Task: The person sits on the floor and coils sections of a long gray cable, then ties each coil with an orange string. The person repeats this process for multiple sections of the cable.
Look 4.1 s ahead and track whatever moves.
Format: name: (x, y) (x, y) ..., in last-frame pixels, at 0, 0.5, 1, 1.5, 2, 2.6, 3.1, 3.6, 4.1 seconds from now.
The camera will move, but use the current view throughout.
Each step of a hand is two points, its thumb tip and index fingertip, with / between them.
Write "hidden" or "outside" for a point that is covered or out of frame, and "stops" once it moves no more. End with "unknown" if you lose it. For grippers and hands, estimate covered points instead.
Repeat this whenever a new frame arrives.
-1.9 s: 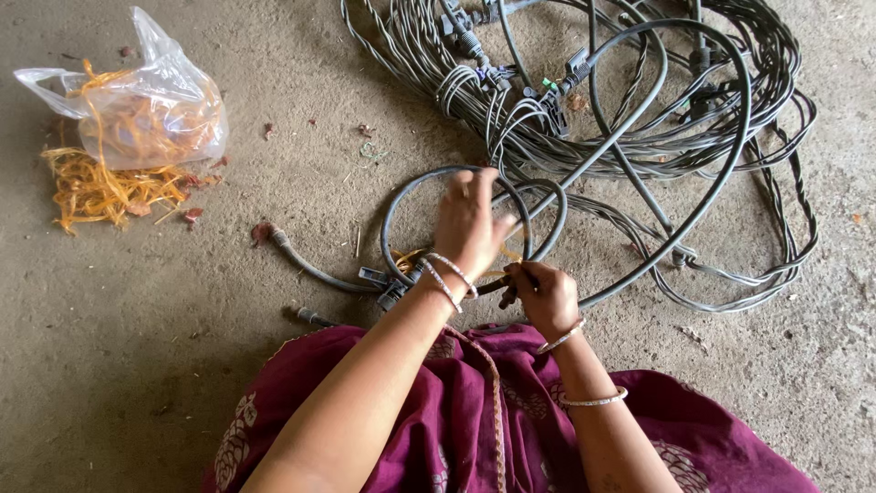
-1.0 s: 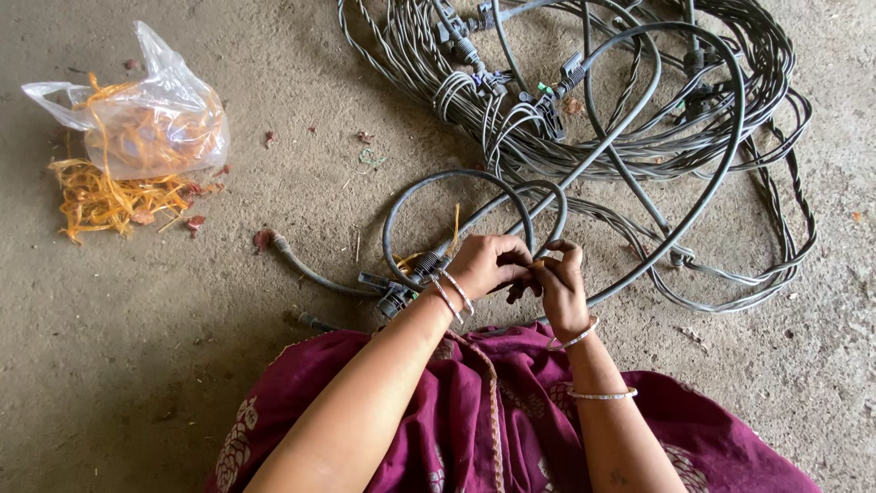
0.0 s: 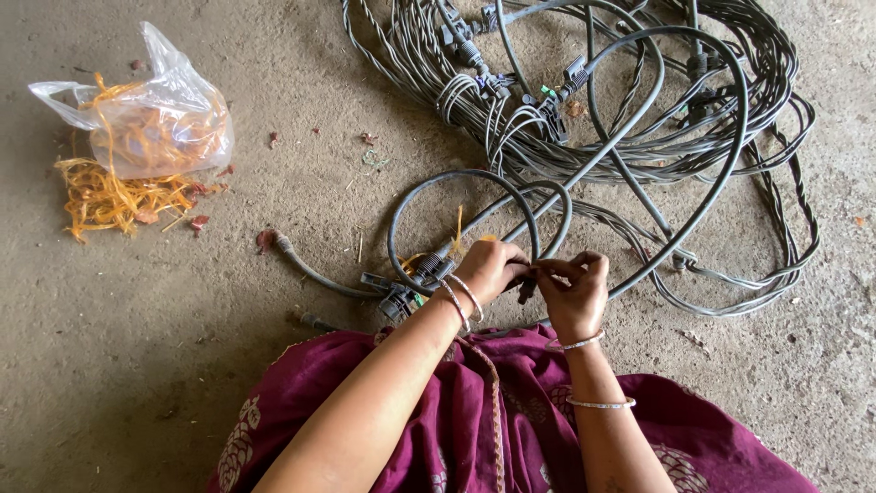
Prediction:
gray cable with connector: (463, 236) (459, 235) (458, 229) (468, 242) (505, 258) (524, 216) (470, 113) outside outside
orange string: (532, 267) (527, 264) (524, 256) (532, 254) (550, 309) (578, 281) outside (232, 37) (73, 405)
left hand: (527, 270)/(525, 264) (525, 257)/(520, 269) (501, 250)/(500, 246) (534, 297)/(520, 275) (497, 242)/(465, 198) (435, 194)/(433, 216) (384, 179)/(397, 196) outside outside
right hand: (541, 268)/(573, 258) (523, 279)/(530, 262) (548, 269)/(555, 266) (541, 235)/(549, 242) (571, 230)/(547, 234) (608, 229)/(615, 206) (635, 192)/(596, 160) (248, 256)/(244, 219) outside

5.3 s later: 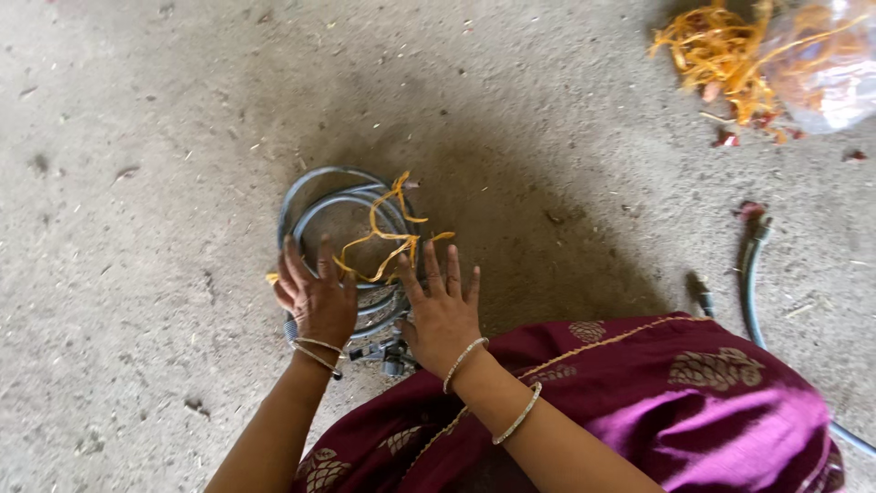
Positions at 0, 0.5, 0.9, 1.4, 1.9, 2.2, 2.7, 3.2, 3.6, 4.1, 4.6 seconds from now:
gray cable with connector: (348, 246) (349, 278) (349, 278) hidden hidden hidden hidden hidden hidden hidden hidden
gray cable with connector: (753, 322) (753, 322) (753, 322) (753, 322) outside outside outside outside outside (828, 419) outside
left hand: (353, 276)/(326, 236) (477, 244)/(468, 193) (803, 270)/(870, 216) outside outside outside outside outside outside (850, 329)/(812, 331) outside
right hand: (399, 326)/(403, 257) (529, 317)/(576, 235) (828, 407)/outside outside outside outside outside outside outside outside outside

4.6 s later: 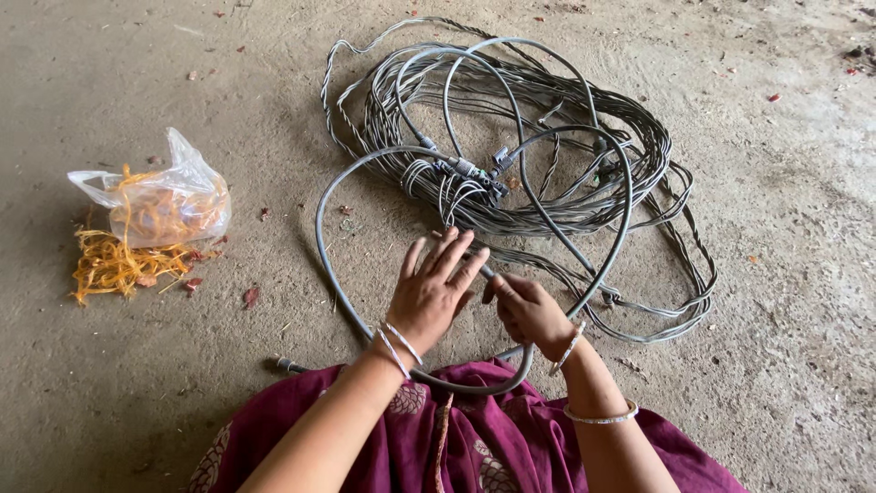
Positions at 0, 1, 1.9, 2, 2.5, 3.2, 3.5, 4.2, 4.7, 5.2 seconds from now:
gray cable with connector: (424, 377) (452, 293) (365, 225) (372, 205) (436, 190) (466, 224) (460, 276) (461, 238) (418, 226) (459, 237)
left hand: (462, 281)/(482, 251) (481, 349)/(507, 336) (245, 192)/(265, 197) (258, 200)/(281, 199) (354, 200)/(378, 194) (482, 297)/(461, 285) (469, 283)/(454, 225) (407, 238)/(412, 236) (360, 233)/(371, 219) (404, 262)/(371, 272)
right hand: (498, 284)/(488, 306) (508, 258)/(494, 266) (454, 277)/(458, 280) (465, 248)/(461, 257) (500, 236)/(515, 240) (486, 241)/(502, 239) (460, 291)/(466, 268) (514, 274)/(515, 238) (472, 279)/(463, 280) (510, 251)/(502, 255)

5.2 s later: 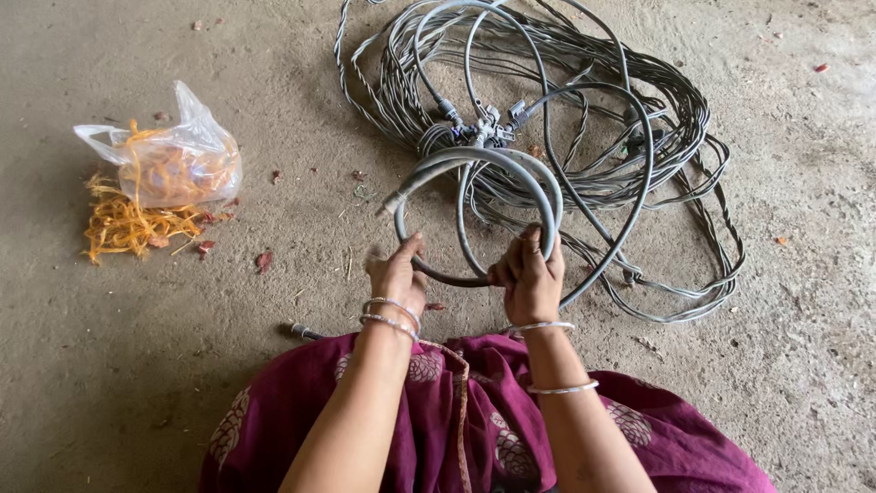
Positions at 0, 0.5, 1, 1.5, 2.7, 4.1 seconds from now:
gray cable with connector: (476, 212) (459, 234) (409, 164) (368, 138) (478, 286) (442, 276)
left hand: (416, 237)/(381, 246) (455, 229)/(442, 196) (339, 170)/(348, 178) (276, 182)/(306, 182) (486, 276)/(483, 245) (430, 225)/(426, 196)
right hand: (533, 230)/(524, 234) (492, 252)/(485, 240) (467, 200)/(482, 146) (466, 187)/(454, 174) (496, 302)/(492, 282) (480, 279)/(468, 275)

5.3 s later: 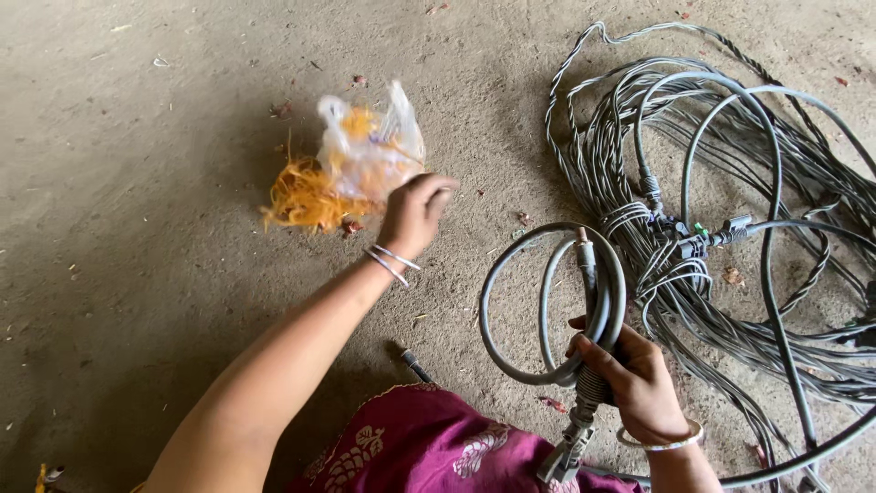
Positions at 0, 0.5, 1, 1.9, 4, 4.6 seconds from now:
gray cable with connector: (558, 308) (631, 333) (722, 350) outside outside outside
clear plastic bag of strings: (370, 148) (401, 209) (456, 317) (416, 270) (448, 100) (459, 152)
long orange string: (404, 153) (429, 147) (491, 132) (705, 352) (590, 322) (640, 380)
right hand: (588, 346)/(577, 338) (656, 370)/(642, 357) (751, 403)/(731, 380) outside outside outside

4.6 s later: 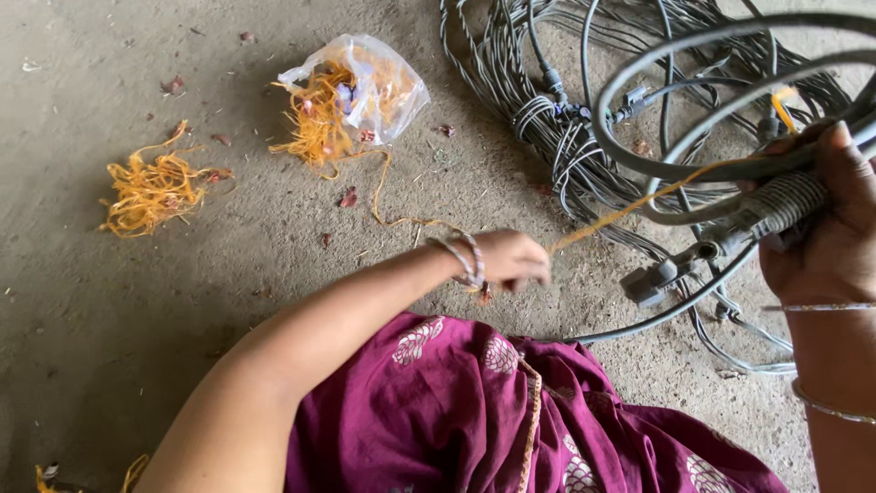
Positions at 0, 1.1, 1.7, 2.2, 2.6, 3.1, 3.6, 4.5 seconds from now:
gray cable with connector: (746, 137) (475, 206) (515, 208) (554, 222) (549, 227) (590, 245) (438, 210) (462, 190)
pile of orange strings: (153, 192) (166, 199) (288, 220) (285, 219) (282, 217) (282, 217) (282, 217) (328, 190)
long orange string: (547, 249) (381, 248) stops
short orange string: hidden hidden hidden hidden hidden hidden (244, 170) (434, 110)
left hand: (542, 271)/(540, 271) (234, 209)/(230, 206) (215, 178)/(213, 168) (193, 150)/(189, 153) (205, 114)/(208, 111) (331, 166)/(327, 163) (252, 200)/(241, 190) (362, 138)/(362, 137)
right hand: (827, 140)/(795, 156) (486, 255)/(484, 241) (518, 261)/(520, 249) (560, 272)/(558, 260) (551, 282)/(552, 269) (578, 302)/(580, 287) (434, 274)/(445, 263) (465, 253)/(472, 228)

